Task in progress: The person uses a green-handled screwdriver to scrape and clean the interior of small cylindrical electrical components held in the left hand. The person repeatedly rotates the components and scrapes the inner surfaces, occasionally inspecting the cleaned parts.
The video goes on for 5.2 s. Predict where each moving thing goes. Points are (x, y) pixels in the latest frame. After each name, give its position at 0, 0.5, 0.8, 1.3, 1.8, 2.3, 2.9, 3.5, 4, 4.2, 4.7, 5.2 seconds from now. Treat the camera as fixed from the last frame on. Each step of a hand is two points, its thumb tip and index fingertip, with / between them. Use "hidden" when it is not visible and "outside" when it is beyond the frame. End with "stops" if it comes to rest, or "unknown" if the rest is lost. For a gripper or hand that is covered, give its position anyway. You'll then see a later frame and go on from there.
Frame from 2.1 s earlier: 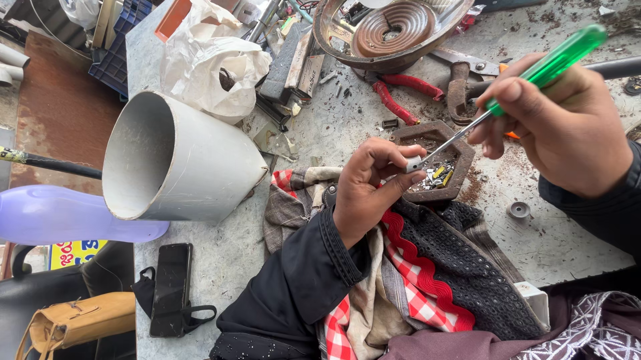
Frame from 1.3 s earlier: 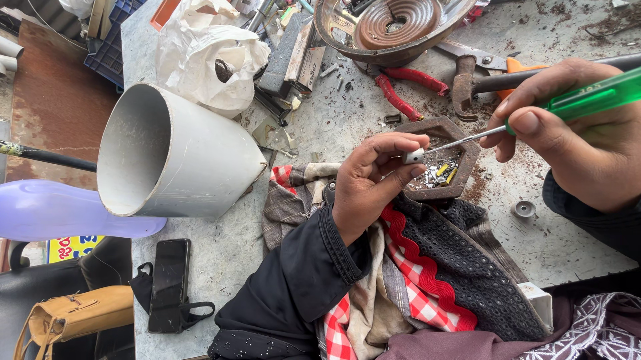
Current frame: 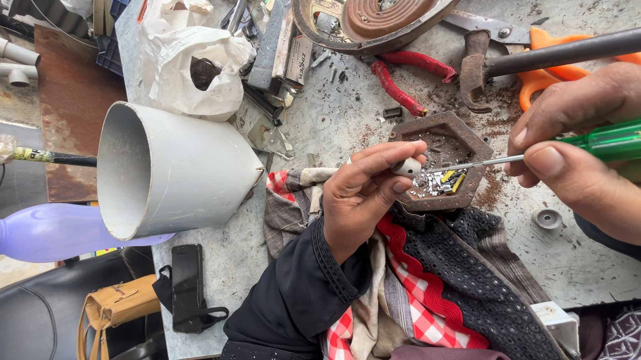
green-handled screwdriver: (546, 152) (543, 154) (539, 156) (526, 132) (527, 134) (501, 130) (457, 156) (457, 159) (467, 165) (473, 165) (462, 169) (477, 151)
small grey cylindrical component: (408, 167) (408, 166) (409, 170) (402, 168) (406, 174) (384, 156) (356, 142) (354, 143) (357, 158) (363, 161) (367, 156) (370, 155)
left hand: (405, 186)/(406, 156) (408, 185)/(408, 149) (410, 188)/(408, 158) (400, 184)/(401, 159) (398, 180)/(408, 156) (378, 168)/(379, 130) (342, 152)/(348, 114) (343, 153)/(347, 115) (358, 176)/(354, 137) (367, 177)/(364, 147) (371, 171)/(371, 139) (374, 171)/(372, 141)
right hand: (526, 153)/(522, 151) (526, 158)/(524, 138) (513, 170)/(505, 145) (503, 152)/(492, 127) (502, 165)/(485, 144) (491, 164)/(477, 123) (471, 161)/(449, 142) (464, 153)/(446, 148) (481, 151)/(455, 163) (483, 150)/(460, 163) (476, 189)/(447, 157) (466, 164)/(463, 125)

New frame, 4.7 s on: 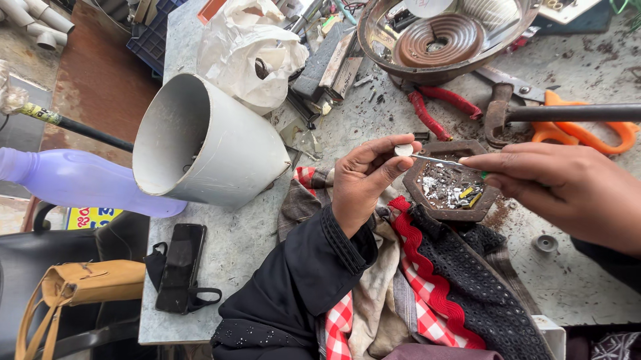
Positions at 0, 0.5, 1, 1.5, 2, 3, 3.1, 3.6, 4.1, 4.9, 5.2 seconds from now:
green-handled screwdriver: (483, 172) (499, 157) (472, 153) (497, 153) (498, 149) (500, 149) (504, 151) (502, 155) (501, 149) (506, 154) (513, 149)
small grey cylindrical component: (404, 150) (408, 148) (406, 144) (404, 139) (403, 137) (403, 136) (405, 138) (405, 139) (404, 137) (408, 140) (409, 139)
right hand: (493, 190)/(471, 161) (488, 167)/(491, 134) (499, 180)/(490, 147) (491, 174)/(506, 143) (502, 170)/(499, 138) (498, 169)/(506, 142) (504, 169)/(502, 138) (492, 175)/(505, 142) (497, 173)/(501, 143) (501, 171)/(496, 145) (505, 163)/(509, 140)

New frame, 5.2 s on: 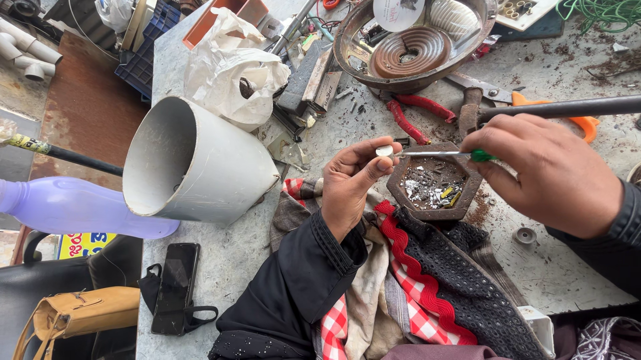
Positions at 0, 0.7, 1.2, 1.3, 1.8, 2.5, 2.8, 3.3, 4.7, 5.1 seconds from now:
green-handled screwdriver: (478, 155) (481, 162) (467, 151) (466, 149) (482, 151) (475, 164) (473, 168) (463, 177) (486, 161) (483, 169)
small grey cylindrical component: (385, 151) (398, 165) (409, 176) (414, 175) (393, 156) (397, 160) (396, 162) (398, 161) (391, 177) (397, 185)
left hand: (385, 163)/(387, 141) (401, 177)/(408, 166) (420, 185)/(425, 159) (415, 187)/(418, 161) (379, 154)/(395, 143) (386, 162)/(395, 144) (388, 164)/(394, 145) (399, 176)/(401, 150) (385, 188)/(388, 163) (392, 198)/(399, 177)
right hand: (472, 168)/(473, 147) (488, 177)/(473, 156) (499, 159)/(485, 142) (500, 159)/(484, 143) (484, 167)/(470, 135) (479, 175)/(465, 155) (477, 180)/(459, 158) (466, 191)/(462, 166) (482, 171)/(470, 147) (475, 180)/(462, 156)

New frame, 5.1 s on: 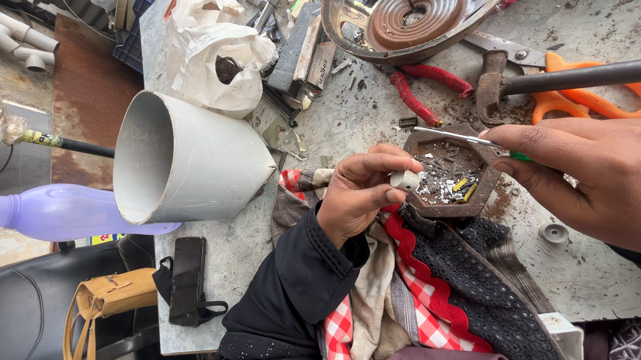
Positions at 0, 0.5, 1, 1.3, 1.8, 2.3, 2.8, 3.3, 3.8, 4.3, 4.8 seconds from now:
green-handled screwdriver: (515, 154) (507, 167) (462, 163) (456, 169) (488, 174) (541, 130) (542, 134) (535, 139) (527, 160) (530, 155) (533, 152)
small grey cylindrical component: (405, 181) (387, 152) (398, 157) (398, 162) (388, 157) (398, 160) (414, 165) (432, 172) (419, 178) (418, 178) (425, 168)
left hand: (398, 198)/(408, 171) (371, 158)/(386, 135) (387, 164)/(396, 138) (388, 166)/(399, 145) (370, 158)/(391, 139) (383, 163)/(401, 144) (426, 185)/(440, 170) (436, 193)/(438, 160) (418, 198)/(427, 171) (410, 186)/(420, 166) (425, 180)/(423, 161)
right hand: (504, 168)/(489, 137) (501, 187)/(470, 145) (498, 192)/(462, 152) (501, 195)/(457, 158) (486, 194)/(459, 153) (525, 145)/(519, 120) (517, 144)/(518, 129) (515, 147)/(514, 129) (497, 186)/(496, 147) (508, 173)/(504, 146) (509, 161)/(502, 144)

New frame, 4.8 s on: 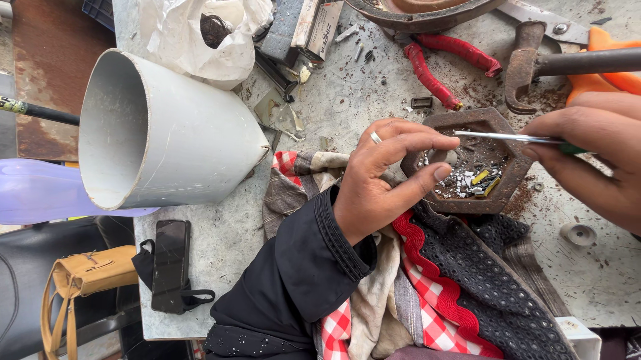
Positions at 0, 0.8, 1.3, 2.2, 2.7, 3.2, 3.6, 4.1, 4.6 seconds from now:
green-handled screwdriver: (561, 145) (456, 145) (424, 137) (364, 99) (367, 99) (372, 105) (372, 114) (402, 132) (452, 165)
small grey cylindrical component: (579, 235) (579, 235) (579, 235) (579, 235) (579, 235) (579, 235) (579, 235) (591, 254) (527, 213)
left hand: (443, 173)/(444, 151) (438, 168)/(427, 148) (360, 130)/(367, 121) (314, 85)/(334, 83) (321, 80)/(336, 77) (326, 83)/(342, 81) (329, 91)/(344, 88) (346, 111)/(363, 100) (400, 144)/(414, 135)
right hand: (532, 153)/(526, 134) (485, 157)/(474, 141) (471, 163)/(477, 127) (425, 48)/(422, 43) (461, 64)/(444, 33) (480, 65)/(416, 43) (555, 66)/(546, 49) (611, 246)/(595, 217) (476, 206)/(451, 176)

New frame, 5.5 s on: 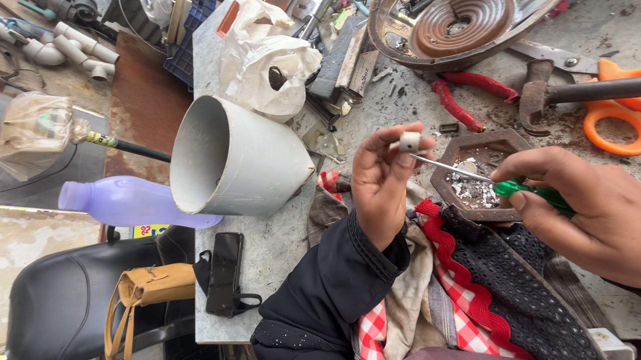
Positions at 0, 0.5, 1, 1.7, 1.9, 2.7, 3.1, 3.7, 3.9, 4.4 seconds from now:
green-handled screwdriver: (503, 187) (506, 174) (514, 167) (501, 172) (501, 172) (503, 175) (503, 174) (509, 168) (505, 165) (490, 150)
small grey cylindrical component: (409, 142) (422, 136) (424, 139) (418, 134) (420, 134) (423, 140) (423, 140) (441, 150) (442, 151) (447, 148)
left hand: (407, 154)/(404, 135) (418, 151)/(413, 125) (421, 153)/(416, 125) (407, 147)/(407, 119) (412, 148)/(409, 120) (418, 154)/(411, 132) (419, 153)/(412, 132) (434, 162)/(433, 141) (435, 160)/(435, 141) (439, 162)/(437, 137)
right hand: (513, 200)/(500, 169) (514, 195)/(490, 164) (515, 191)/(497, 151) (500, 181)/(484, 161) (503, 166)/(484, 158) (511, 161)/(484, 162) (510, 161)/(482, 164) (511, 172)/(493, 164) (516, 178)/(491, 158) (536, 173)/(499, 137)

